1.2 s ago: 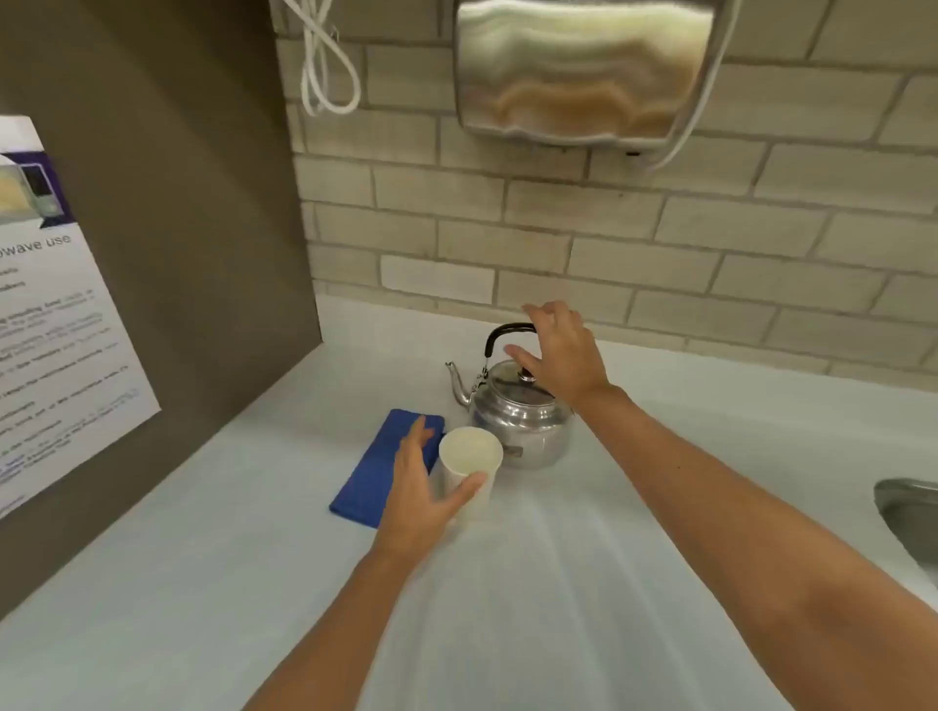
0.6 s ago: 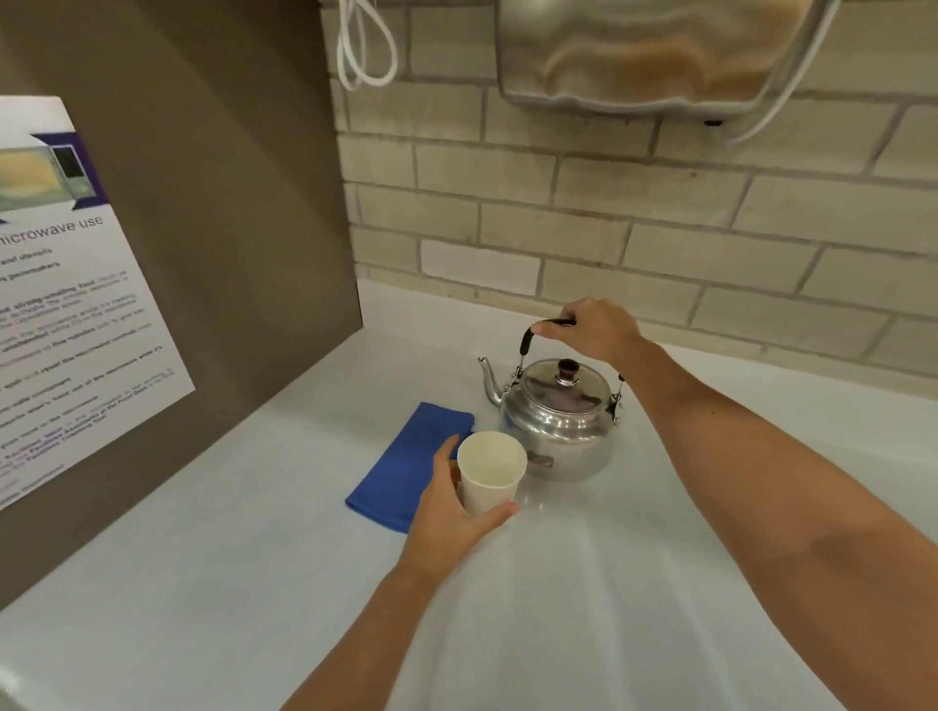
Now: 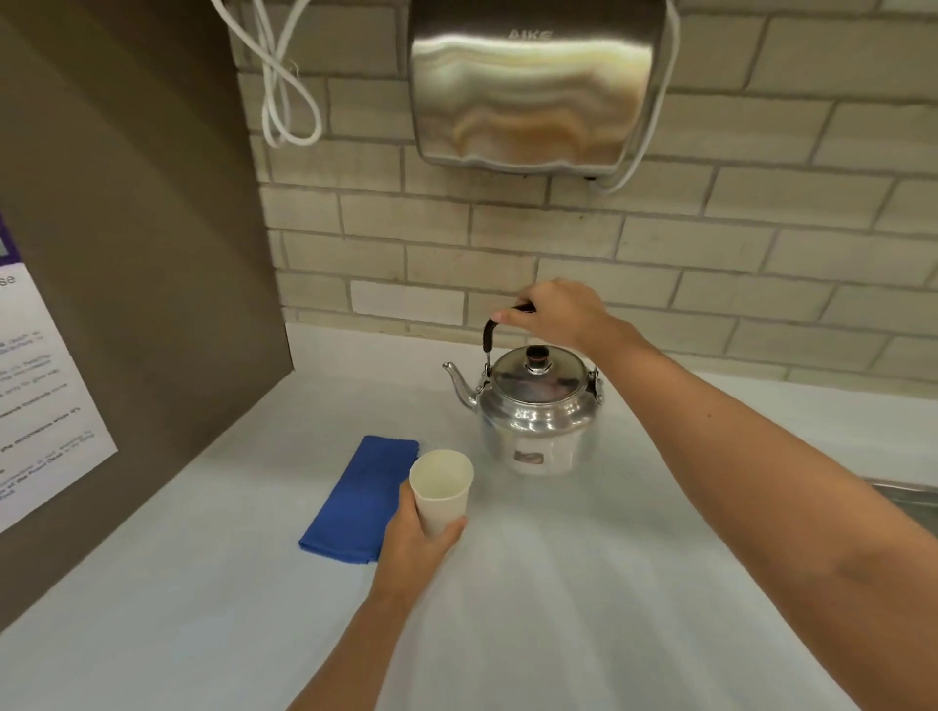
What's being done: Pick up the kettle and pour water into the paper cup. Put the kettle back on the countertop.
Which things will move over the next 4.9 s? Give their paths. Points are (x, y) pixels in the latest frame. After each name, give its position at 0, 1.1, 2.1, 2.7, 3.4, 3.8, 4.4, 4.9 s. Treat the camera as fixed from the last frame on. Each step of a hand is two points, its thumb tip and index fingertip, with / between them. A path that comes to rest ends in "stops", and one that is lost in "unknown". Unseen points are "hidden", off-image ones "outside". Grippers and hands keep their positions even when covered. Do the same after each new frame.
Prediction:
silver metal kettle: (536, 409) (576, 459) (565, 449) (567, 446) (566, 442) (567, 445) (566, 435) (507, 424)
right hand: (490, 310)/(526, 322) (456, 389)/(503, 377) (443, 393)/(486, 377) (441, 393)/(485, 373) (440, 393)/(479, 373) (440, 393)/(485, 375) (524, 327)/(555, 348) (477, 341)/(497, 360)

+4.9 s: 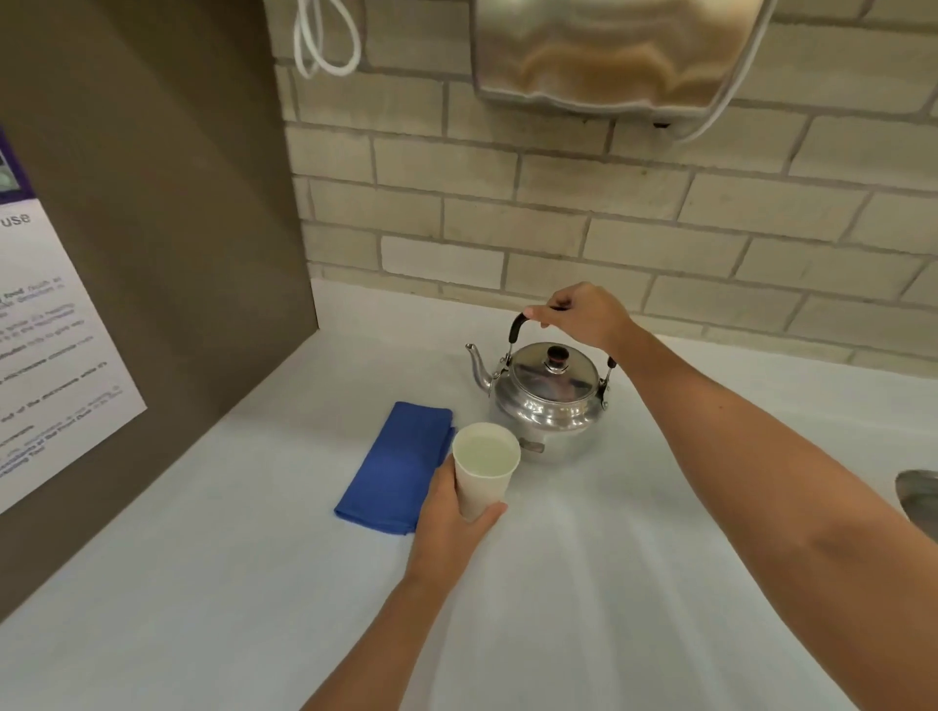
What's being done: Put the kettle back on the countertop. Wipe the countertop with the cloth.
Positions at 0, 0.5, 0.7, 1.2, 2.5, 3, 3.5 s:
folded blue cloth: (396, 468) (396, 468) (396, 468) (407, 463) (592, 605) (344, 543) (401, 455)
left hand: (506, 503)/(467, 454) (505, 504)/(467, 452) (502, 515)/(462, 451) (420, 447)/(422, 422) (616, 599)/(608, 541) (361, 538)/(359, 491) (416, 452)/(419, 420)
right hand: (524, 308)/(543, 328) (517, 309)/(536, 326) (542, 307)/(556, 287) (596, 574)/(615, 537) (679, 597)/(678, 557) (567, 540)/(574, 505) (568, 523)/(582, 494)

